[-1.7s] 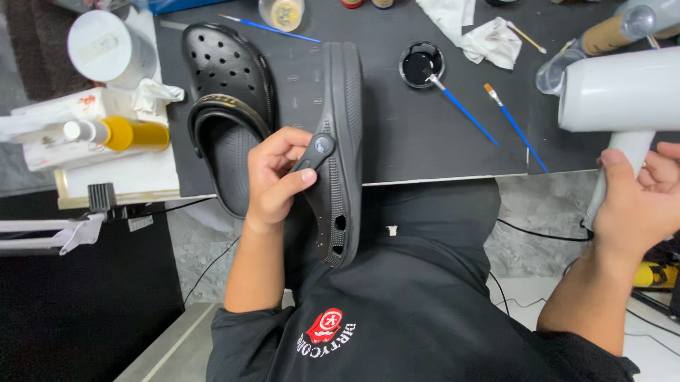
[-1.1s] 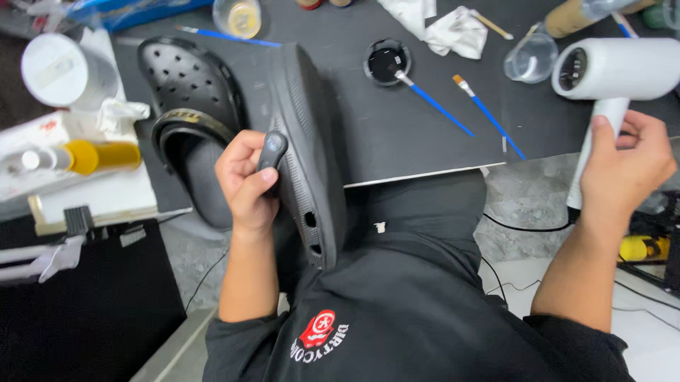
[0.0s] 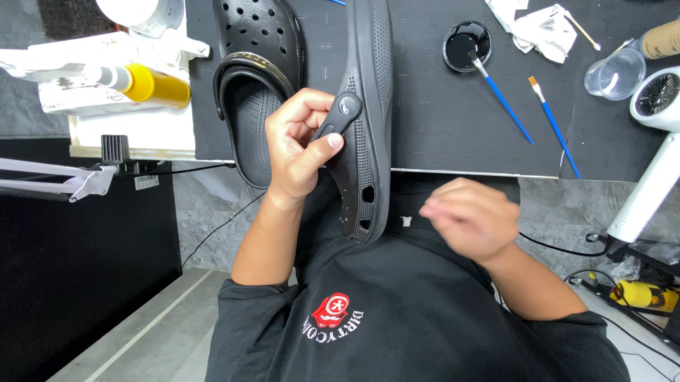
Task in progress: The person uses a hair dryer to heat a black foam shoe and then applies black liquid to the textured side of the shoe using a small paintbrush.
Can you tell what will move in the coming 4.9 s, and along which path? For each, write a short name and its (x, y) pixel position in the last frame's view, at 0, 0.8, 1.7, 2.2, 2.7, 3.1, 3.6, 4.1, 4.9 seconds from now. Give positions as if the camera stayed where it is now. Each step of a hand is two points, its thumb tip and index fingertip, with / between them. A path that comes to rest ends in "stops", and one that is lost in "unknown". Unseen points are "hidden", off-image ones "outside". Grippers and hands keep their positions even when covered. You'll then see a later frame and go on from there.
black foam clog with plain strap: (363, 122) (371, 125) (383, 127) (390, 122) (383, 112) (391, 124) (385, 134) (376, 124) (422, 132)
blue paintbrush with black bristles: (500, 98) (504, 90) (449, 193) (490, 181) (571, 156) (548, 121) (549, 122) (529, 147) (502, 197)
left hand: (338, 134)/(340, 108) (342, 130)/(345, 109) (356, 149)/(356, 126) (364, 139)/(366, 116) (361, 116)/(365, 93) (360, 145)/(367, 121) (356, 151)/(362, 129) (370, 117)/(370, 91) (403, 62)/(414, 50)
right hand: (430, 204)/(431, 202) (496, 92)/(511, 79) (406, 223)/(452, 170) (458, 164)/(496, 147) (561, 135)/(550, 142) (551, 98)/(526, 110) (550, 105)/(520, 114) (522, 134)/(508, 117) (490, 185)/(459, 148)

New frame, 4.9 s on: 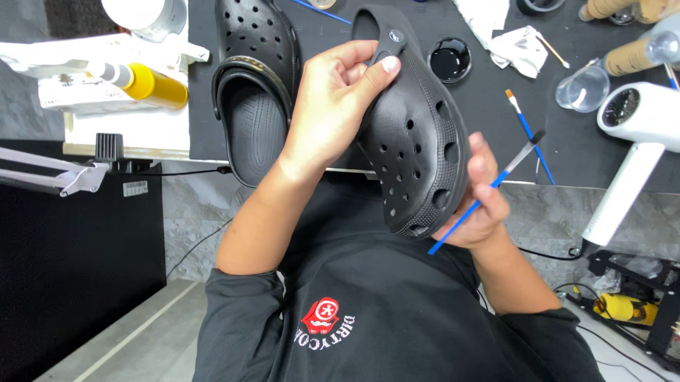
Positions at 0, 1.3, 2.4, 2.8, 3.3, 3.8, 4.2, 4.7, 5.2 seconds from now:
black foam clog with plain strap: (412, 127) (430, 154) (404, 144) (410, 147) (396, 167) (387, 189) (385, 191) (391, 195) (392, 196)
blue paintbrush with black bristles: (487, 193) (541, 117) (518, 120) (521, 122) (496, 140) (476, 160) (469, 167) (474, 168) (476, 166)
left hand: (396, 62)/(405, 54) (384, 205)/(394, 189) (406, 220)/(410, 204) (394, 232)/(387, 226) (388, 193)/(360, 99) (389, 209)/(384, 150) (388, 213)/(382, 159) (390, 218)/(386, 168) (393, 219)/(387, 166)
right hand: (475, 176)/(446, 144) (530, 159)/(516, 26) (425, 124)/(512, 37) (429, 130)/(518, 43) (412, 182)/(480, 106) (402, 211)/(463, 140) (406, 211)/(454, 151) (415, 223)/(460, 159) (417, 217)/(462, 153)

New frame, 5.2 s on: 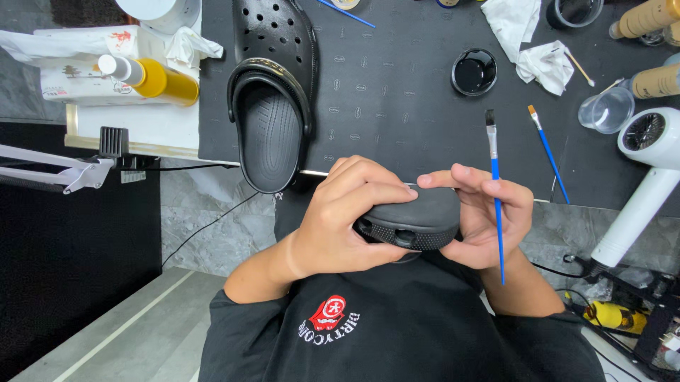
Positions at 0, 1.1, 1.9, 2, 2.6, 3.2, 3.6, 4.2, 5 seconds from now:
black foam clog with plain strap: (409, 221) (386, 213) (378, 200) (373, 200) (384, 206) (389, 208) (387, 208) (384, 210) (392, 234)
blue paintbrush with black bristles: (496, 195) (488, 199) (489, 202) (572, 194) (554, 74) (535, 66) (539, 57) (545, 71) (565, 77)
left hand: (409, 244)/(409, 194) (345, 206)/(341, 137) (354, 199)/(345, 132) (352, 203)/(342, 135) (370, 207)/(370, 143) (378, 205)/(380, 153) (379, 199)/(382, 150) (375, 211)/(382, 159) (392, 255)/(401, 196)
right hand: (431, 240)/(484, 184) (420, 249)/(472, 168) (449, 221)/(476, 170) (561, 200)/(548, 156) (528, 47)/(525, 51) (505, 50)/(511, 57) (512, 46)/(522, 54) (519, 49)/(519, 61) (543, 63)/(536, 78)

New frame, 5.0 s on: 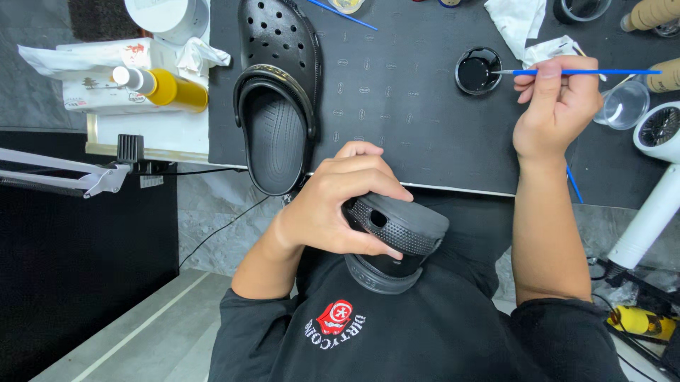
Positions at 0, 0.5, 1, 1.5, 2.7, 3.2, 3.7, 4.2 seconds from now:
black foam clog with plain strap: (393, 236) (387, 233) (379, 205) (395, 212) (396, 240) (394, 238) (385, 228) (394, 239)
blue paintbrush with black bristles: (574, 72) (585, 74) (599, 137) (485, 177) (572, 241) (569, 234) (569, 215) (562, 227)
left hand: (394, 256)/(401, 198) (383, 249)/(395, 194) (363, 210)/(374, 153) (388, 215)/(395, 152) (389, 261)/(408, 204) (390, 257)/(407, 200) (355, 196)/(385, 142) (383, 218)/(404, 165)
right hand: (550, 59)/(544, 74) (561, 58)/(554, 69) (640, 130)/(608, 137) (497, 200)/(485, 164) (553, 248)/(540, 227) (557, 242)/(540, 222) (558, 227)/(538, 198) (551, 240)/(536, 207)

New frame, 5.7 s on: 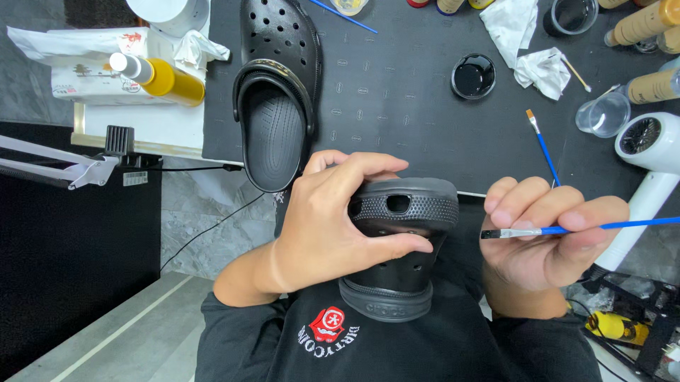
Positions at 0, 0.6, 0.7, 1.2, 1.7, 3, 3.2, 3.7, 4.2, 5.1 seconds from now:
black foam clog with plain strap: (396, 236) (402, 214) (399, 206) (390, 218) (393, 225) (390, 237) (392, 237) (393, 237) (394, 240) (395, 242)
blue paintbrush with black bristles: (584, 227) (592, 227) (593, 226) (577, 240) (578, 248) (566, 227) (565, 218) (565, 216) (563, 213) (575, 207)
left hand: (425, 248)/(399, 166) (401, 224)/(390, 161) (401, 218)/(394, 162) (382, 232)/(389, 181) (377, 234)/(392, 175) (383, 242)/(399, 179) (384, 242)/(400, 180) (386, 241)/(401, 181) (391, 246)/(405, 185) (394, 250)/(407, 190)
right hand: (605, 240)/(563, 224) (600, 235)/(563, 223) (600, 240)/(561, 225) (580, 253)/(556, 223) (582, 259)/(557, 225) (548, 240)/(515, 222) (537, 237)/(503, 221) (543, 239)/(507, 220) (535, 238)/(502, 223) (546, 228)/(508, 217)

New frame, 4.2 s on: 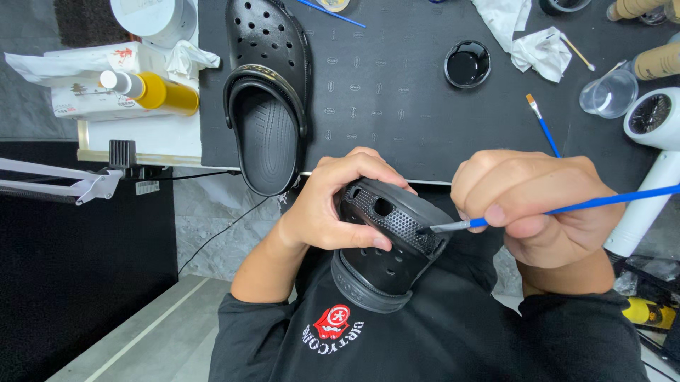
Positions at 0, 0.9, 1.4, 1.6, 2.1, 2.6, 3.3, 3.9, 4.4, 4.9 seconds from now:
black foam clog with plain strap: (390, 240) (391, 241) (391, 242) (393, 243) (398, 244) (394, 245) (395, 248) stops
blue paintbrush with black bristles: (555, 210) (567, 203) (567, 215) (563, 199) (570, 211) (557, 241) (565, 270) (560, 276) (560, 265) (554, 267)
left hand: (388, 245)/(399, 183) (390, 249)/(401, 189) (391, 250)/(397, 189) (395, 252)/(399, 188) (401, 259)/(404, 191) (400, 260)/(402, 194) (398, 261)/(398, 196) (405, 266)/(401, 201) (410, 264)/(401, 198) (407, 262)/(398, 195)
right hand: (525, 238)/(494, 221) (535, 227)/(500, 215) (527, 234)/(497, 218) (493, 228)/(486, 216) (486, 239)/(484, 226) (504, 251)/(492, 228) (514, 264)/(520, 246) (511, 279)/(501, 247) (507, 266)/(501, 243) (500, 272)/(491, 243)

